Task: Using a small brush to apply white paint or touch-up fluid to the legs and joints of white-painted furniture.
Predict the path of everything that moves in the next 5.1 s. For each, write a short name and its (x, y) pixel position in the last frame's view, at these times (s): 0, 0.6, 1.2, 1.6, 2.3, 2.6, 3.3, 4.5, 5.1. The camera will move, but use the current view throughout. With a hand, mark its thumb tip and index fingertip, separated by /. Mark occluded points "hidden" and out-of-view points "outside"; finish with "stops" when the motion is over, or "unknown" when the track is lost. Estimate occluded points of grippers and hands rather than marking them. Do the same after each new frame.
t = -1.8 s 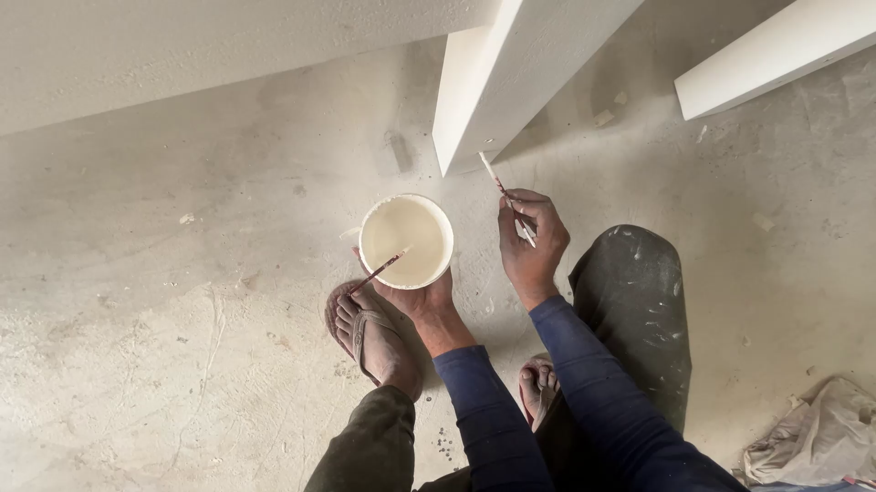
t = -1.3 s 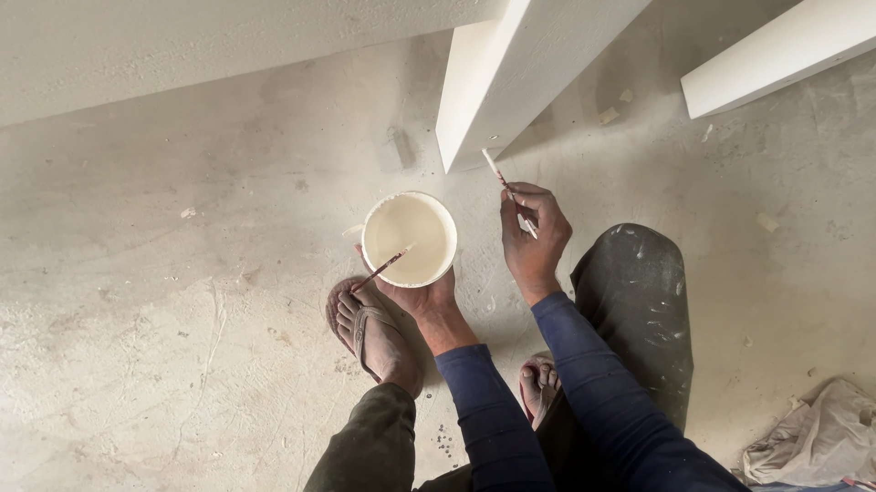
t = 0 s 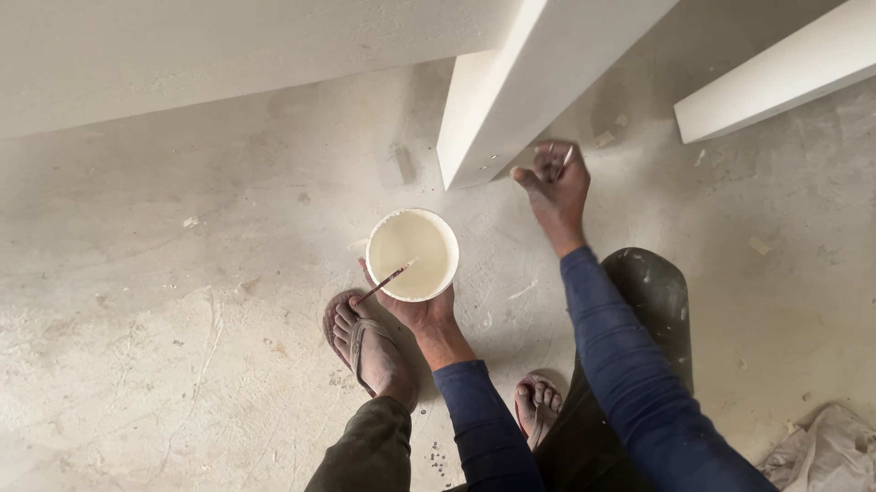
white paint mug: (412, 254) (406, 256) (403, 260) (420, 256) (475, 247) (544, 243) (685, 242) (782, 251) (737, 233)
thin paint-covered brush: (565, 157) (530, 162) (582, 140) (623, 122) (654, 340) (673, 323) (867, 343) outside (847, 243)
left hand: (364, 265)/(383, 239) (360, 270)/(379, 241) (357, 274)/(373, 248) (371, 264)/(393, 237) (431, 229)/(470, 209) (506, 215)/(548, 205) (657, 203)/(692, 207) (763, 198)/(791, 217) (720, 179)/(740, 190)
right hand: (515, 171)/(537, 149) (476, 194)/(526, 147) (485, 192)/(541, 136) (557, 158)/(614, 91) (639, 328)/(613, 300) (667, 330)/(651, 314) outside/(831, 327) outside (841, 242)/(838, 235)

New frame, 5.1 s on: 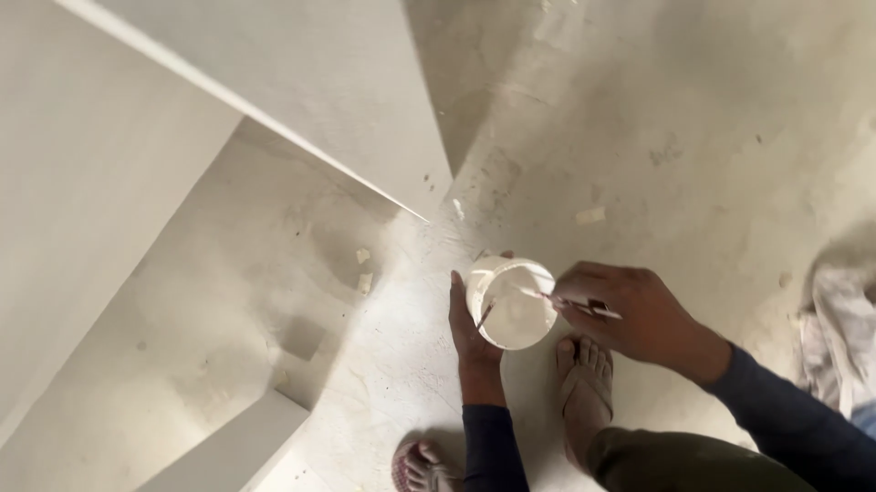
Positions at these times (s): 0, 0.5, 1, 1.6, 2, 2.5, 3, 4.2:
white paint mug: (513, 303) (471, 314) (465, 318) (470, 319) (470, 315) (452, 270) (455, 278) (456, 300)
thin paint-covered brush: (571, 303) (572, 336) (547, 305) (540, 296) (543, 306) (536, 234) (507, 194) (481, 231)
left hand: (452, 277)/(487, 252) (409, 307)/(442, 277) (404, 313)/(436, 283) (408, 315)/(439, 284) (410, 310)/(441, 279) (403, 275)/(434, 244) (405, 281)/(438, 253) (404, 299)/(431, 273)
right hand: (564, 309)/(557, 301) (576, 346)/(564, 347) (546, 315)/(539, 303) (547, 298)/(539, 295) (547, 314)/(537, 306) (542, 241)/(535, 232) (511, 202)/(507, 188) (478, 234)/(474, 223)

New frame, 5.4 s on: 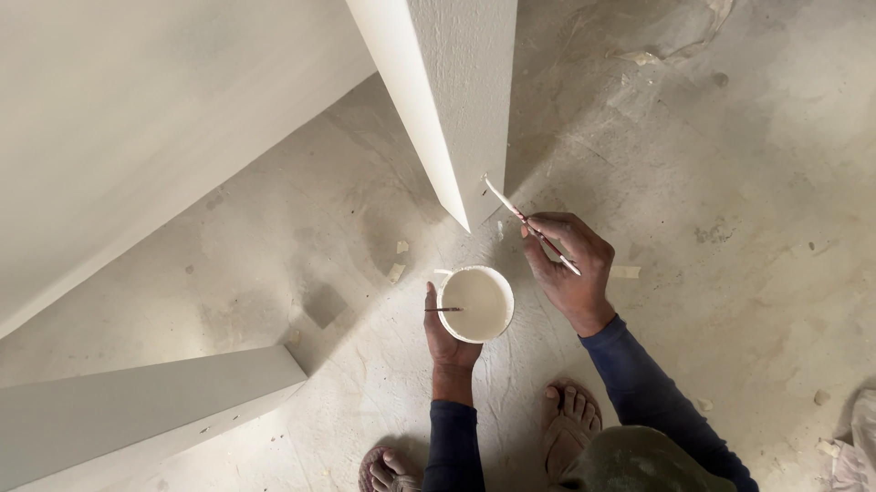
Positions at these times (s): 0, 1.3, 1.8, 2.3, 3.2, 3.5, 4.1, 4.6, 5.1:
right hand: (528, 232)/(532, 220) (522, 216)/(524, 202) (523, 226)/(529, 215) (532, 233)/(538, 221) (514, 227)/(516, 216) (514, 235)/(509, 227) (517, 231)/(518, 219) stops

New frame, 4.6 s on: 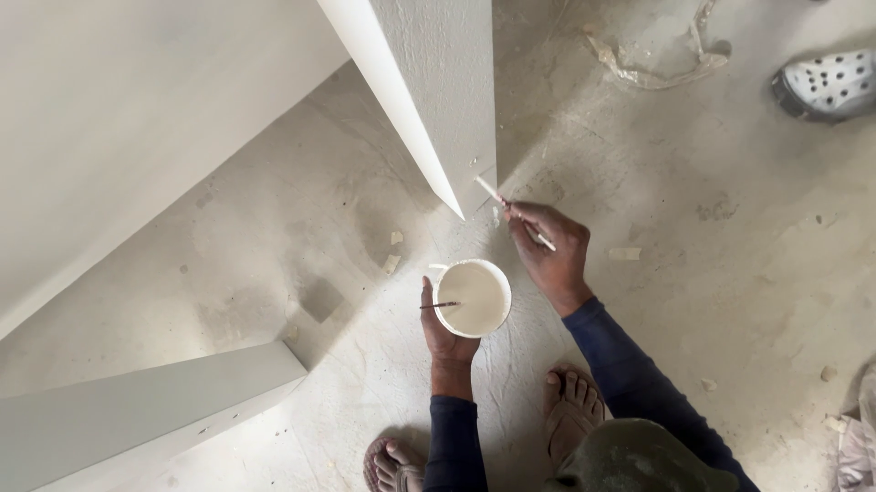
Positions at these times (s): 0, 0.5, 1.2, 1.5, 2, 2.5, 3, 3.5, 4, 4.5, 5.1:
white paint mug: (472, 298) (471, 299) (470, 300) (472, 301) (472, 301) (471, 302) (461, 301) stops
thin paint-covered brush: (515, 212) (515, 214) (518, 212) (515, 215) (516, 214) (520, 213) (554, 213) (534, 129) (503, 123) (525, 150) (499, 125)
left hand: (424, 282)/(457, 267) (424, 283)/(457, 269) (421, 286)/(457, 270) (422, 285)/(459, 270) (422, 287)/(457, 270) (421, 287)/(457, 273) (411, 287)/(448, 272) stops
right hand: (512, 216)/(513, 206) (512, 218)/(513, 208) (511, 217)/(516, 204) (510, 220)/(513, 208) (513, 220)/(516, 210) (515, 218)/(516, 209) (592, 189)/(567, 211) (493, 160)/(508, 131) (471, 173)/(488, 120) (489, 201)/(505, 158) (474, 189)/(490, 118)

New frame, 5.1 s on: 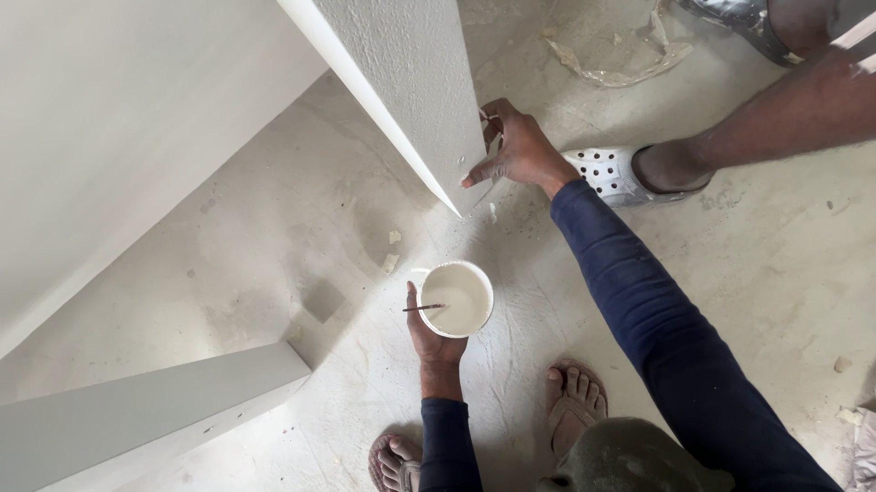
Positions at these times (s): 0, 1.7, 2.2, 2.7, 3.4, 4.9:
white paint mug: (456, 299) outside hidden hidden hidden hidden
thin paint-covered brush: (489, 122) (808, 376) hidden hidden hidden hidden
left hand: (407, 287)/(444, 273) outside unknown
right hand: (466, 187)/(480, 115) (828, 430)/(822, 406) unknown

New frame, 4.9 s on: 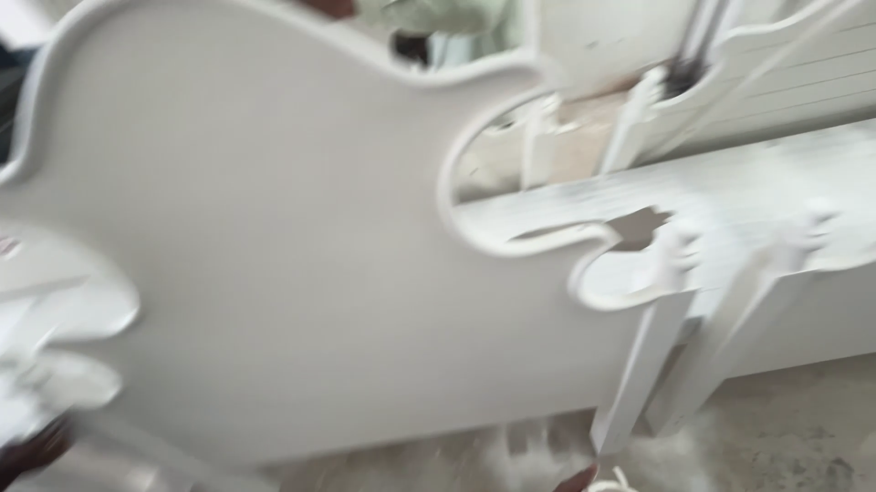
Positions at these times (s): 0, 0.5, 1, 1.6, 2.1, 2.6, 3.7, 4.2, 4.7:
white paint mug: hidden hidden (733, 415) (725, 481) outside outside outside outside (641, 464)
thin paint-covered brush: hidden hidden hidden outside outside outside outside outside (682, 489)

